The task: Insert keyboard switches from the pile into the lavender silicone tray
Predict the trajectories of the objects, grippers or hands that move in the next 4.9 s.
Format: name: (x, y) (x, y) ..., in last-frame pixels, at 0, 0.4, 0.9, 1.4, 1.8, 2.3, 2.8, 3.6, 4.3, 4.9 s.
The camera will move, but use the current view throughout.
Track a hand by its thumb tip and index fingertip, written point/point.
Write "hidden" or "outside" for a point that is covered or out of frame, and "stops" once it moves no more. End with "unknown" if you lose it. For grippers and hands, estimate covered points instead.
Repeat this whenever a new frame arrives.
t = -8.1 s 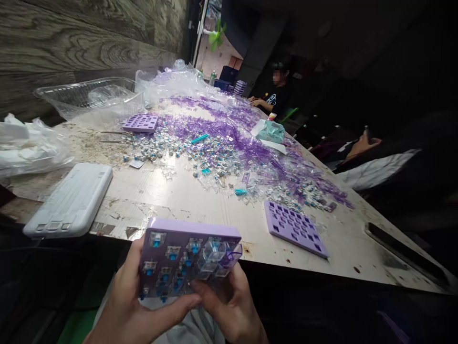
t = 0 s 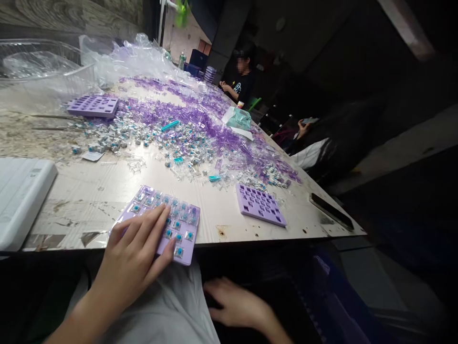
lavender tray filled with blue switches: (161, 224) (163, 237) (164, 237) (168, 217) stops
left hand: (170, 239)/(172, 210) (167, 261)/(175, 231) (165, 249)/(172, 221) (156, 224)/(165, 199) (147, 218)/(155, 196) (144, 216)/(154, 198) (147, 217)/(153, 198) (150, 217)/(157, 201) stops

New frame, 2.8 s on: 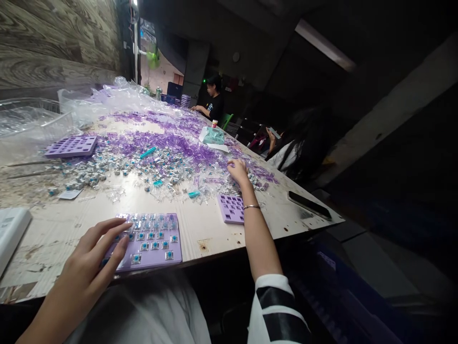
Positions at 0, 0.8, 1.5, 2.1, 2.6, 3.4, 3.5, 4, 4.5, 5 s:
right hand: (226, 165)/(229, 161) (205, 171)/(206, 166) stops

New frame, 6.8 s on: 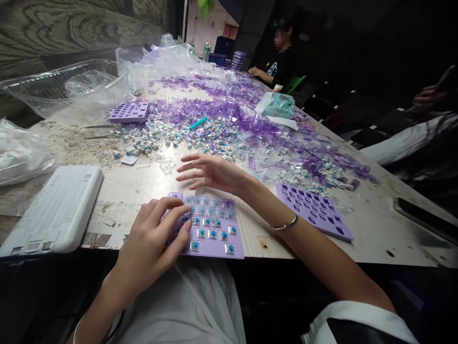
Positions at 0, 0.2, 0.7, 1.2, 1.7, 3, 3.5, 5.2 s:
small clear keycap: (222, 155) (212, 163) (189, 181) (229, 190) (255, 219) (263, 217) (258, 221) (258, 220)
left hand: (186, 222)/(193, 210) (185, 221)/(194, 210) (185, 223)/(193, 210) (185, 223)/(192, 210) (221, 230)/(223, 219) (179, 223)/(189, 212) (160, 225)/(176, 213) (184, 223)/(194, 222)
right hand: (190, 162)/(184, 160) (193, 159)/(186, 161) (192, 182)/(194, 185) (240, 190)/(238, 196) (258, 225)/(251, 217) (262, 223)/(258, 215) (261, 221)/(258, 223) (260, 226)/(255, 223)

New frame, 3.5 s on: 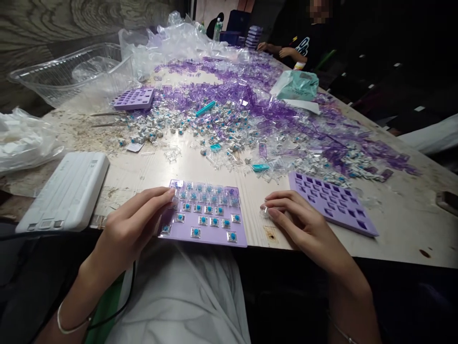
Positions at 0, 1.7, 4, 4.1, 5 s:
left hand: (162, 210)/(177, 198) (185, 209)/(195, 208) (189, 208)/(193, 198) (186, 208)/(191, 196) (179, 236)/(179, 212)

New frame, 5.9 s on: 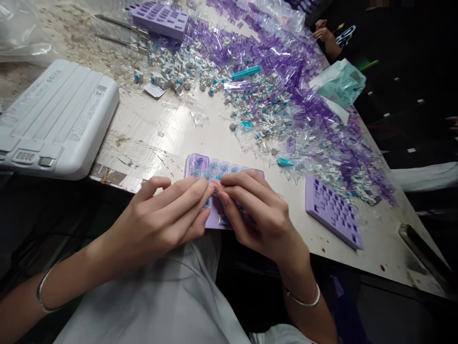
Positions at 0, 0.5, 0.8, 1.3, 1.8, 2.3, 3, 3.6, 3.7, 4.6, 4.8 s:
lavender tray filled with blue switches: (223, 193) (224, 192) (226, 193) (229, 193) (228, 195) (238, 195) (232, 194) (239, 194) (236, 194) (224, 192) (223, 190)
small clear keycap: (280, 197) (280, 197) (280, 197) (280, 197) (280, 197) (280, 197) (280, 197) (283, 194) (281, 196) (225, 188) (226, 187)
left hand: (205, 207)/(217, 191) (199, 206)/(216, 182) (198, 208)/(217, 183) (200, 205)/(216, 186) (203, 203)/(217, 189) (196, 207)/(216, 184) (209, 212)/(226, 186) (209, 207)/(231, 183) (206, 209)/(229, 187) (211, 211)/(222, 186) (209, 212)/(224, 184)
right hand: (224, 198)/(214, 209) (231, 195)/(217, 193) (228, 193)/(220, 194) (224, 194)/(220, 203) (222, 196)/(214, 200) (287, 215)/(276, 196) (335, 215)/(322, 189) (287, 199)/(283, 192) (285, 200)/(282, 195) (234, 196)/(230, 184) (234, 196)/(229, 182)

